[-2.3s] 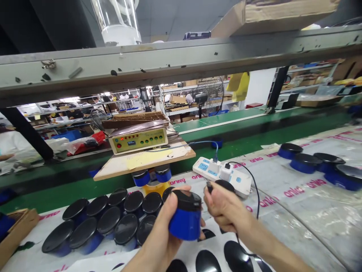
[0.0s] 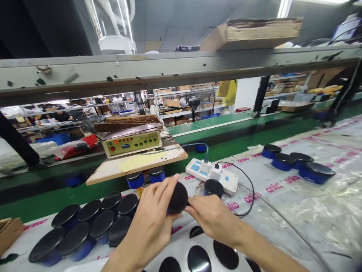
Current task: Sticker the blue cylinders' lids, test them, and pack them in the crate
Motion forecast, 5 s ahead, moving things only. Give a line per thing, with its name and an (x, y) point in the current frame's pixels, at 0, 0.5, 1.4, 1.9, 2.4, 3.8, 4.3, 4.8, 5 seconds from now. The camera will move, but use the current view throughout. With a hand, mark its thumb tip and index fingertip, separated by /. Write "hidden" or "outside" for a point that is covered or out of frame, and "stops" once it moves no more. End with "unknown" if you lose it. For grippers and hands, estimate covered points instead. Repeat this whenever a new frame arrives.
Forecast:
blue cylinder with black lid: (177, 197) (195, 181) stops
blue cylinder with black lid: (317, 173) (272, 185) (201, 203) (177, 196) (176, 196) (200, 197) (199, 201) stops
blue cylinder with black lid: (284, 162) (284, 162) (284, 162) (284, 162) (284, 162) (284, 162) (282, 160) (197, 209) (173, 191)
black charging cable: (253, 193) (250, 205) (244, 235) (233, 176) (236, 184) hidden (263, 201) (234, 176) (236, 184)
left hand: (168, 205)/(174, 175) (201, 186)/(197, 165) (194, 203)/(198, 185) (169, 180)/(182, 181) (188, 201)/(174, 176) (202, 208)/(200, 183) (204, 213)/(206, 199) (175, 186)/(203, 193) (167, 180)/(182, 183)

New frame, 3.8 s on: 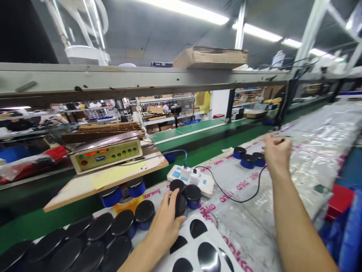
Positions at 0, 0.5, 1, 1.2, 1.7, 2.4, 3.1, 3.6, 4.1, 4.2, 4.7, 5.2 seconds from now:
blue cylinder with black lid: (248, 161) (247, 160) (175, 216) (153, 202) (154, 211) (159, 209) (145, 198) (214, 210) (212, 205) stops
blue cylinder with black lid: (259, 159) (259, 159) (259, 159) (259, 159) (259, 159) (259, 159) (259, 159) (234, 167) (193, 180) (167, 208) (151, 208) (156, 207)
black charging cable: hidden (237, 197) (204, 181) (206, 188) (207, 182) (215, 197) (220, 209) (230, 206) (241, 203) (214, 189) (208, 183) (216, 195)
left hand: (182, 215)/(180, 189) (181, 221)/(183, 205) (153, 197)/(180, 200) (145, 192)/(159, 193) (158, 201)/(156, 190) (158, 220)/(177, 220) (153, 210)/(151, 179) (210, 225)/(215, 197) (161, 198)/(172, 188) (152, 195)/(168, 190) (148, 196)/(154, 192) (167, 220)/(157, 190)

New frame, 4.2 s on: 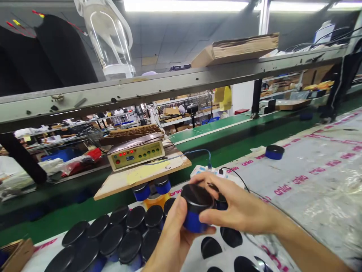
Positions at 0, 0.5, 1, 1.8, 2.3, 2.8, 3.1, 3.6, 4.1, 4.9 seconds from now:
blue cylinder with black lid: (197, 207) (181, 206) (186, 205) (188, 209) (230, 228) stops
blue cylinder with black lid: (274, 152) (274, 152) (274, 152) (274, 152) (274, 152) (250, 147) (205, 197) (187, 204) (190, 203) (187, 197)
black charging cable: (249, 190) (240, 183) (250, 197) (248, 193) (282, 200) (271, 185) (219, 171) (233, 177) (240, 182) (245, 192)
left hand: (182, 192)/(195, 189) (178, 193)/(181, 190) (198, 218)/(186, 188) (184, 218)/(177, 180) (221, 241)/(234, 213) (204, 204)/(210, 201) (189, 182)/(214, 185) (189, 197)/(190, 186) (202, 208)/(185, 187) (187, 210)/(205, 211)
right hand: (208, 202)/(202, 182) (204, 208)/(199, 212) (203, 205)/(197, 210) (210, 210)/(207, 215) (299, 122)/(305, 120) (245, 143)/(249, 144) (213, 190)/(210, 179) (210, 206)/(211, 212) (212, 205)/(207, 212) (207, 209)/(204, 217)

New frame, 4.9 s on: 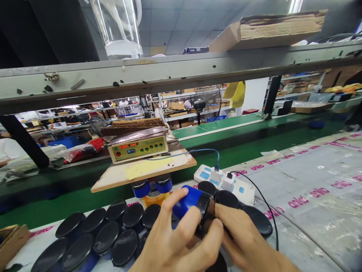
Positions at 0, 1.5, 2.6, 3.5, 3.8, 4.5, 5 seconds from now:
blue cylinder with black lid: hidden hidden (217, 226) (172, 227) (172, 233) (175, 225) (174, 232)
blue cylinder with black lid: (193, 206) (169, 213) (169, 216) hidden hidden hidden hidden
black charging cable: (270, 210) outside stops
left hand: (194, 222)/(216, 227) (178, 222)/(182, 201) (174, 223)/(175, 201) (175, 252)/(173, 204) (170, 254)/(175, 215) (173, 219)/(175, 205) (179, 239)/(176, 212)
right hand: (216, 221)/(212, 231) (198, 219)/(193, 205) (217, 233)/(207, 206) (186, 247)/(177, 199) (187, 241)/(178, 207) (180, 247)/(182, 204) (184, 234)/(174, 209)

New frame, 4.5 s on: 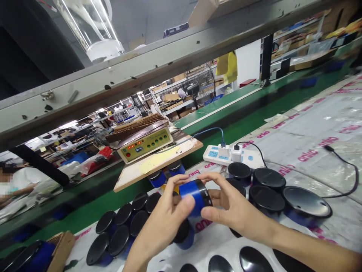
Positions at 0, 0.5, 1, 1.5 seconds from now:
blue cylinder with black lid: (195, 197) (195, 203) (209, 217) (234, 193)
left hand: (192, 192)/(191, 182) (201, 206)/(194, 188) (182, 195)/(179, 179) (211, 204)/(209, 190)
right hand: (204, 212)/(198, 179) (205, 202)/(191, 184) (203, 224)/(193, 201) (235, 170)/(229, 162)

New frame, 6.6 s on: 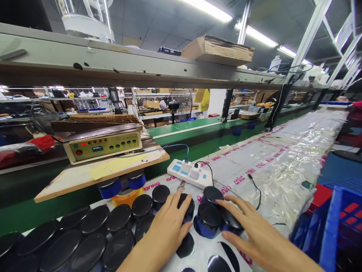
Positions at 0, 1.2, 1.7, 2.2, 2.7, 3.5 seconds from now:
blue cylinder with black lid: (185, 206) (194, 196) (194, 196) (194, 197) (194, 201) (196, 192)
blue cylinder with black lid: (209, 219) (212, 225) (195, 228) (181, 223) stops
left hand: (187, 221)/(190, 195) (213, 238)/(209, 202) (183, 242)/(185, 201) (166, 203)/(167, 186) (167, 202)/(165, 186) (166, 201)/(165, 184)

